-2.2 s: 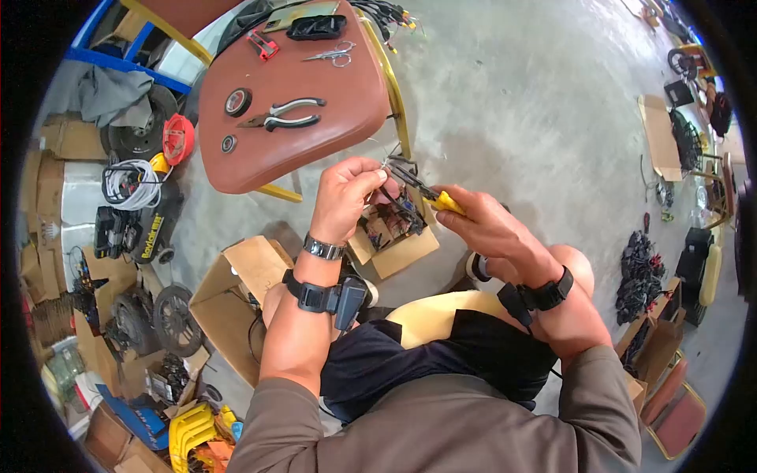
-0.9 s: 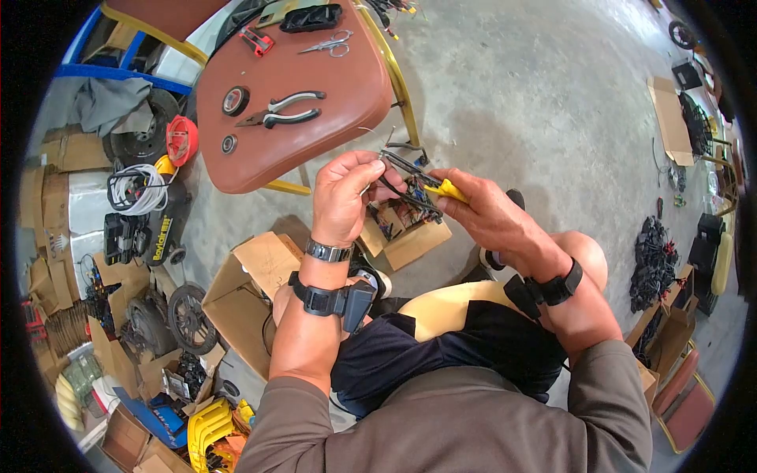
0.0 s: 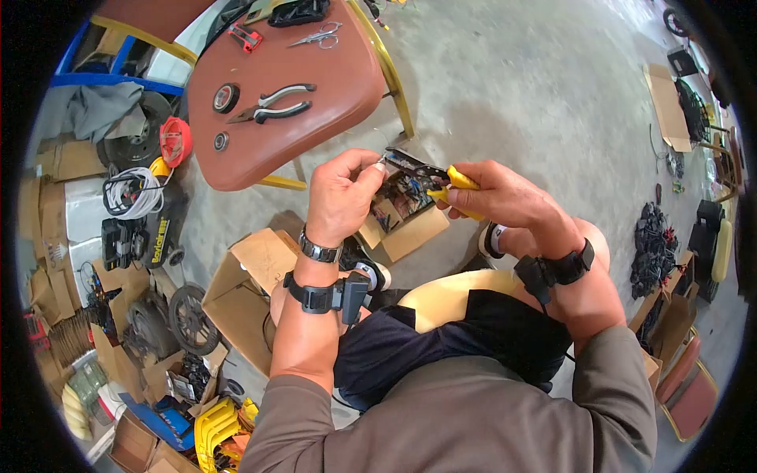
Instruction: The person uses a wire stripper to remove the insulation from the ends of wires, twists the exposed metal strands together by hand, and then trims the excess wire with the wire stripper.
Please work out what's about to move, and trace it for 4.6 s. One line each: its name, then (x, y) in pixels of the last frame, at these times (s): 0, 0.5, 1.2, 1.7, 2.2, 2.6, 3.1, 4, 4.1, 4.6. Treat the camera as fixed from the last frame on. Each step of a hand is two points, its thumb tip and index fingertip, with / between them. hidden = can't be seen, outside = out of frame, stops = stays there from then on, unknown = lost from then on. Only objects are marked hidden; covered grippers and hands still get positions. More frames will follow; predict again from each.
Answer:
yellow-handled wire stripper: (447, 183) (450, 189) (455, 197) (455, 192) (453, 199) (448, 199) (456, 202) (460, 199) (460, 199) (453, 195)
short black cable with exposed wires: (381, 164) (386, 175) (388, 188) (387, 182) (386, 179) (383, 172) (392, 180) (392, 187) (392, 188) (386, 181)
left hand: (377, 168)/(380, 162) (382, 180)/(383, 174) (379, 193)/(387, 182) (382, 189)/(387, 186) (378, 184)/(385, 174) (374, 179)/(379, 169) (380, 190)/(387, 177) (383, 191)/(388, 187) (385, 191)/(390, 189) (380, 177)/(385, 176)
right hand: (445, 197)/(442, 198) (453, 203)/(447, 202) (462, 210)/(459, 208) (463, 209)/(462, 200) (457, 209)/(449, 211) (452, 208)/(438, 207) (459, 209)/(446, 208) (465, 217)/(463, 220) (469, 218)/(474, 216) (460, 208)/(457, 196)

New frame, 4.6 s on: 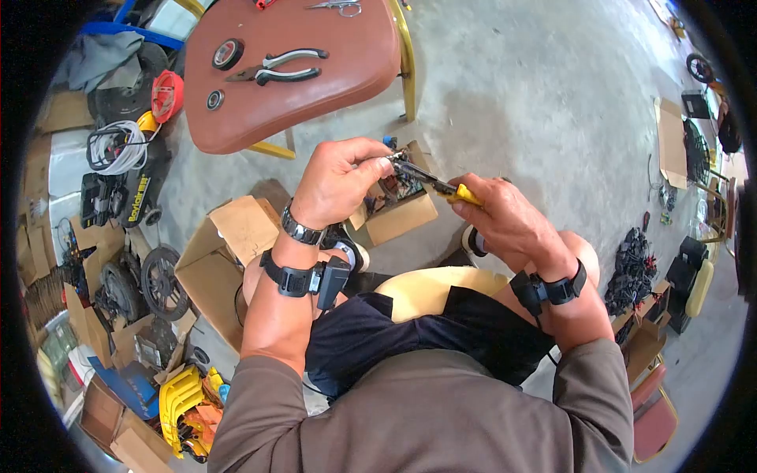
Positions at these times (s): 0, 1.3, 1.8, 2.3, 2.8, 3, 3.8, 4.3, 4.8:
yellow-handled wire stripper: (455, 192) (450, 176) (441, 167) (435, 161) (435, 162) (433, 162) (447, 159) stops
left hand: (384, 162)/(389, 161) (383, 150)/(389, 148) (380, 145)/(388, 141) (376, 142)/(385, 133) (381, 134)/(392, 133) (379, 132)/(390, 131) (390, 133)/(395, 129) (389, 130)/(393, 128) (383, 136)/(389, 136)
right hand: (462, 206)/(459, 194) (451, 192)/(451, 172) (446, 184)/(439, 156) (437, 176)/(428, 139) (428, 169)/(426, 142) (430, 173)/(429, 153) (451, 172)/(452, 158) (444, 174)/(443, 156) (443, 168)/(433, 140)

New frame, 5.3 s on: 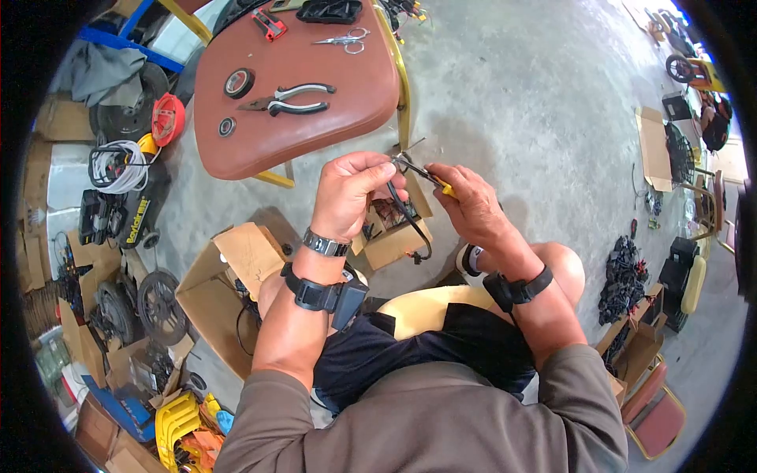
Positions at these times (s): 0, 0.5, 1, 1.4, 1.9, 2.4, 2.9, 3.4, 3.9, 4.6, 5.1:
yellow-handled wire stripper: (440, 184) (472, 190) (472, 173) (471, 173) (466, 183) (402, 82) (342, 68) stops
gray and black needle-nose pliers: (280, 102) (280, 102) (280, 102) (280, 102) (280, 102) (280, 102) (280, 102) (502, 121) (449, 198) (446, 187) (442, 185)
short black cable with exposed wires: (395, 195) (410, 207) (410, 212) (410, 214) (405, 211) (390, 208) (376, 204) (386, 188) (400, 186) stops
left hand: (388, 166)/(393, 165) (409, 174)/(413, 174) (410, 179)/(414, 180) (411, 181)/(415, 181) (405, 175)/(410, 178) (388, 181)/(393, 176) (374, 174)/(380, 170) (372, 172)/(381, 159) (386, 158)/(394, 152) (392, 162)/(394, 141) (392, 164)/(391, 138)
right hand: (441, 193)/(432, 169) (481, 206)/(486, 196) (487, 187)/(494, 177) (487, 186)/(496, 175) (472, 200)/(478, 185) (412, 100)/(414, 84) (304, 114)/(285, 89) (492, 161)/(466, 137) (450, 222)/(445, 215) (454, 210)/(451, 201) (447, 207)/(450, 196)

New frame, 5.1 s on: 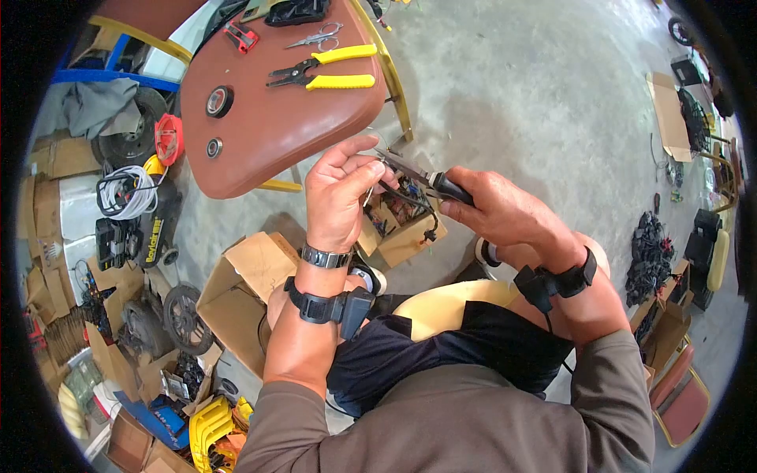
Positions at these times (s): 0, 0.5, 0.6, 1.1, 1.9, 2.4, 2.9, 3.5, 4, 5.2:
gray and black needle-nose pliers: (439, 183) (443, 182) (446, 172) (440, 170) (445, 175) (443, 179) (471, 190) (441, 176) (425, 167) (429, 176)
short black cable with exposed wires: (392, 189) (392, 185) (395, 175) (388, 157) (385, 146) (384, 146) (416, 174) (375, 141) (364, 138) (372, 144)
left hand: (378, 168)/(375, 138) (368, 158)/(375, 134) (362, 154)/(372, 129) (379, 149)/(384, 143) (383, 152)/(381, 146) (385, 151)/(383, 148) (414, 173)/(408, 168) (371, 151)/(372, 130) (357, 149)/(359, 123) (370, 153)/(362, 113)
right hand: (446, 208)/(450, 194) (447, 206)/(451, 192) (446, 199)/(451, 188) (438, 196)/(449, 187) (446, 206)/(452, 192) (446, 202)/(451, 181) (478, 211)/(491, 205) (447, 199)/(445, 168) (431, 189)/(433, 143) (430, 197)/(432, 170)

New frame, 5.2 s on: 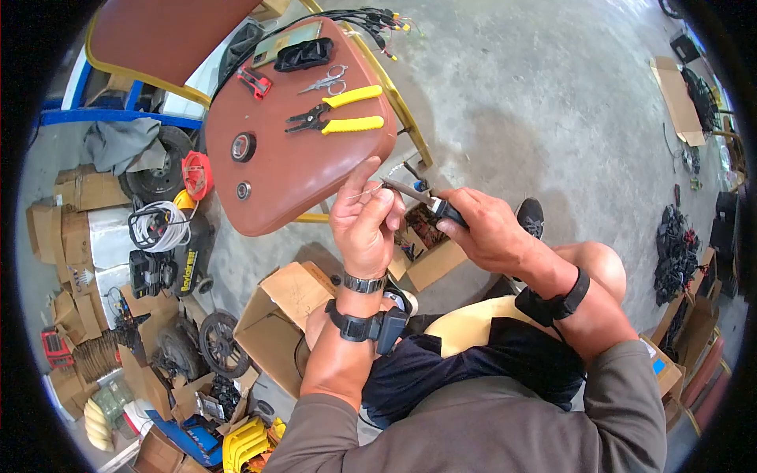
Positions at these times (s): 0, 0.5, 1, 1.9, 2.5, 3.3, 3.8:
gray and black needle-nose pliers: (441, 208) (475, 209) (507, 203) (469, 233) (445, 214) (458, 221) (473, 211)
short black cable with exposed wires: (386, 186) (414, 187) (455, 210) (408, 196) (401, 198) (409, 197) (449, 214)
left hand: (384, 195)/(374, 157) (416, 199)/(413, 194) (463, 226)/(455, 224) (402, 207)/(400, 200) (388, 206)/(397, 201) (405, 208)/(404, 197) (458, 232)/(456, 227)
right hand: (444, 228)/(444, 202) (479, 228)/(487, 214) (531, 219)/(554, 208) (468, 252)/(468, 230) (440, 231)/(437, 194) (458, 239)/(459, 219) (509, 192)/(519, 187)

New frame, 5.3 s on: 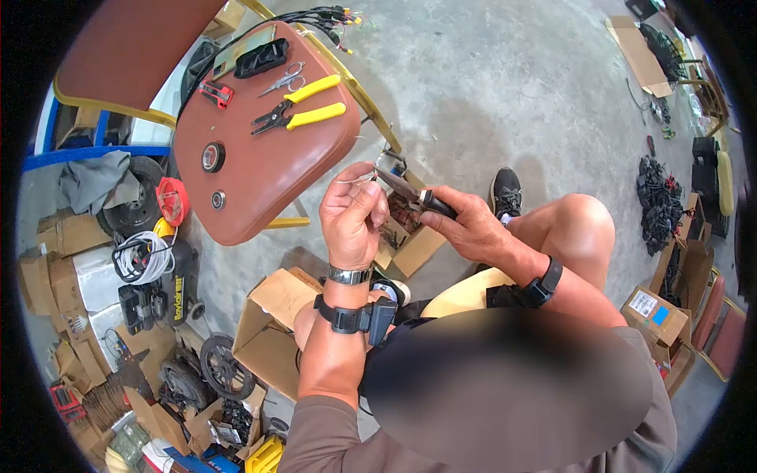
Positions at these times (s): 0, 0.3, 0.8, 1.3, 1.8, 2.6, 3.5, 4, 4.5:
gray and black needle-nose pliers: (427, 201) (435, 193) (443, 186) (431, 179) (421, 178) (416, 180) (426, 178) (453, 185) (468, 200)
short black cable with exposed wires: (375, 174) (377, 173) (385, 175) (369, 171) (360, 164) (358, 155) (366, 160) (392, 188) (413, 211)
left hand: (371, 185)/(371, 164) (374, 185)/(372, 163) (384, 188)/(379, 161) (366, 184)/(366, 163) (350, 178)/(356, 158) (347, 171)/(354, 150) (360, 173)/(364, 152) (396, 195)/(396, 177) (419, 219)/(424, 204)
right hand: (424, 218)/(419, 199) (439, 211)/(438, 194) (449, 207)/(448, 191) (435, 196)/(432, 184) (426, 197)/(421, 186) (426, 200)/(424, 184) (437, 195)/(442, 182) (470, 199)/(471, 187) (486, 210)/(486, 201)

